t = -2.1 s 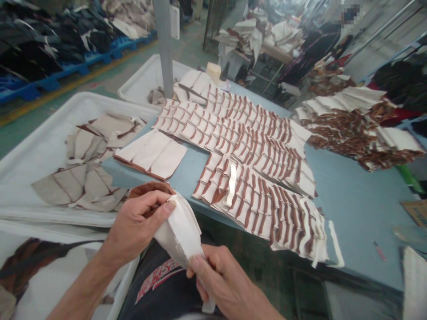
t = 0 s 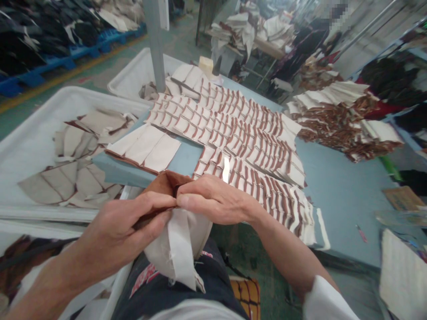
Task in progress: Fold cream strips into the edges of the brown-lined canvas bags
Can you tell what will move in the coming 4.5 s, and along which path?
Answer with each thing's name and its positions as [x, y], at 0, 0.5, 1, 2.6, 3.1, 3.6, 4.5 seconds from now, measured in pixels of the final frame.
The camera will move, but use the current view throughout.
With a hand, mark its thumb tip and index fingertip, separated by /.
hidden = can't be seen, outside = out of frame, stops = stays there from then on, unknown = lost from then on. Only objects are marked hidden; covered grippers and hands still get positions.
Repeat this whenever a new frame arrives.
brown-lined canvas bag: [172, 222] [178, 224] [176, 220] hidden [71, 93] [95, 128] [95, 128]
brown-lined canvas bag: [145, 148] [145, 148] [145, 148] [145, 148] [145, 148] [145, 153] [147, 170]
left hand: [166, 211]/[178, 208] [166, 220]/[173, 210] [172, 226]/[167, 240] unknown
right hand: [172, 205]/[195, 213] [174, 230]/[189, 229] [194, 216]/[186, 223] [173, 175]/[177, 190] [186, 201]/[187, 213] [178, 209]/[180, 222] [160, 193]/[160, 182]

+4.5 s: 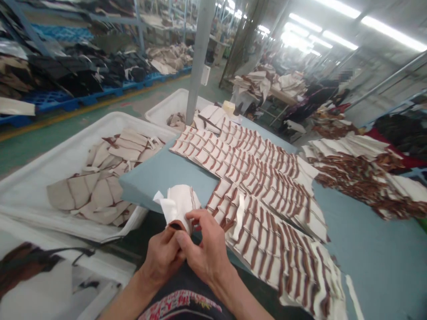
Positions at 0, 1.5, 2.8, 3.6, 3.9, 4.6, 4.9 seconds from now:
brown-lined canvas bag: [181, 212] [157, 276] [154, 250] outside outside [203, 284] [208, 267]
right hand: [183, 232]/[185, 219] [215, 228]/[206, 231] [195, 272]/[192, 263] [155, 284]/[164, 272] [167, 281]/[175, 268] [179, 282]/[178, 252] [232, 227]/[231, 222]

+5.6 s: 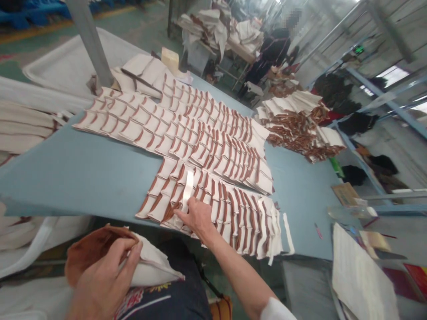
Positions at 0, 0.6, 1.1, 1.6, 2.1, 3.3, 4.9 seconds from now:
brown-lined canvas bag: [130, 260] [157, 245] [160, 239] [158, 250] [171, 254] [175, 242] [161, 252]
glossy cream backing strip: [187, 190] [187, 202] [188, 200] [185, 204] [188, 202] [192, 197] [183, 207]
left hand: [130, 252]/[136, 251] [162, 221]/[160, 226] [177, 216]/[176, 213] [169, 225]/[163, 235] [179, 229]/[176, 236] [185, 227]/[180, 234] [170, 234]/[164, 235]
right hand: [178, 210]/[188, 206] [192, 204]/[191, 208] [193, 203]/[191, 207] [188, 202]/[187, 202] [184, 232]/[181, 225] [188, 222]/[182, 230] [217, 161]/[213, 163]

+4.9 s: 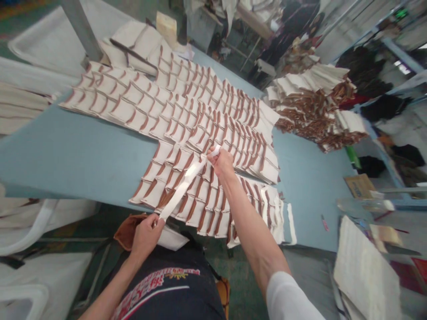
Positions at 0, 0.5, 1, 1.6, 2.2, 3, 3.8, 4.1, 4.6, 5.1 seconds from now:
brown-lined canvas bag: [157, 236] [163, 230] [159, 234] [107, 250] outside outside hidden hidden outside outside
glossy cream backing strip: [179, 194] [181, 190] [180, 188] [27, 269] stops
cream fabric strip: [199, 166] [208, 154] [197, 161] [157, 187] [32, 269] [29, 285] outside outside outside [24, 318]
left hand: [166, 220]/[161, 221] [167, 213]/[163, 218] [168, 215]/[162, 224] [119, 227]/[125, 229] [39, 297]/[75, 253] outside unknown
right hand: [216, 146]/[211, 148] [231, 116]/[229, 118] unknown

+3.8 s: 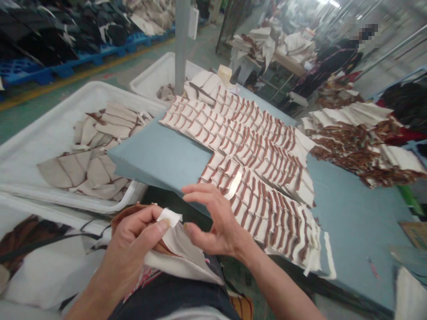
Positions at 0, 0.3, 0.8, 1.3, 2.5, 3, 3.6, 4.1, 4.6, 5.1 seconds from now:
brown-lined canvas bag: [170, 249] [175, 245] [179, 241] [166, 245] [161, 214] [153, 211] [159, 208] [164, 201] [163, 209] [159, 217]
cream fabric strip: [171, 219] [176, 217] [181, 214] [177, 228] [174, 207] [165, 205] [166, 204] [174, 209] [181, 228] [176, 231]
left hand: [177, 224]/[165, 232] [184, 222]/[171, 232] [183, 218]/[175, 229] [172, 231]/[164, 217] [164, 197]/[146, 225] [156, 192]/[140, 221] [157, 195]/[158, 210] [165, 201]/[165, 210] [162, 207]/[167, 217] [165, 212]/[167, 217]
right hand: [188, 220]/[184, 198] [178, 212]/[172, 203] [183, 213]/[176, 213] [190, 211]/[186, 221] [171, 197]/[179, 205] [163, 193]/[172, 201] [163, 195]/[172, 199] [161, 195]/[175, 202] [161, 208]/[173, 209] [163, 207]/[175, 212]

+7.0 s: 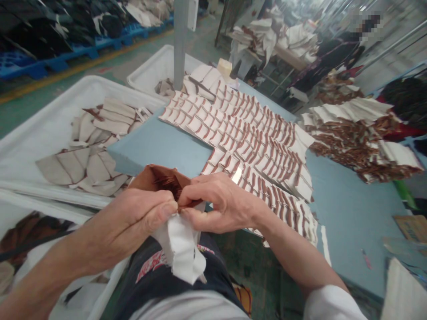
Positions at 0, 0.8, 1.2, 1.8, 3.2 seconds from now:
brown-lined canvas bag: [170, 218] [174, 204] [175, 214] [162, 200] [145, 204]
cream fabric strip: [183, 249] [180, 234] [183, 223] [170, 196] [160, 203]
left hand: [172, 200]/[158, 230] [179, 201]/[158, 215] [175, 198]/[153, 216] [163, 186]/[153, 207] [143, 188]/[127, 215]
right hand: [183, 213]/[183, 220] [181, 192]/[179, 195] [172, 187]/[174, 186] [157, 194]/[181, 202] [206, 235]/[208, 237]

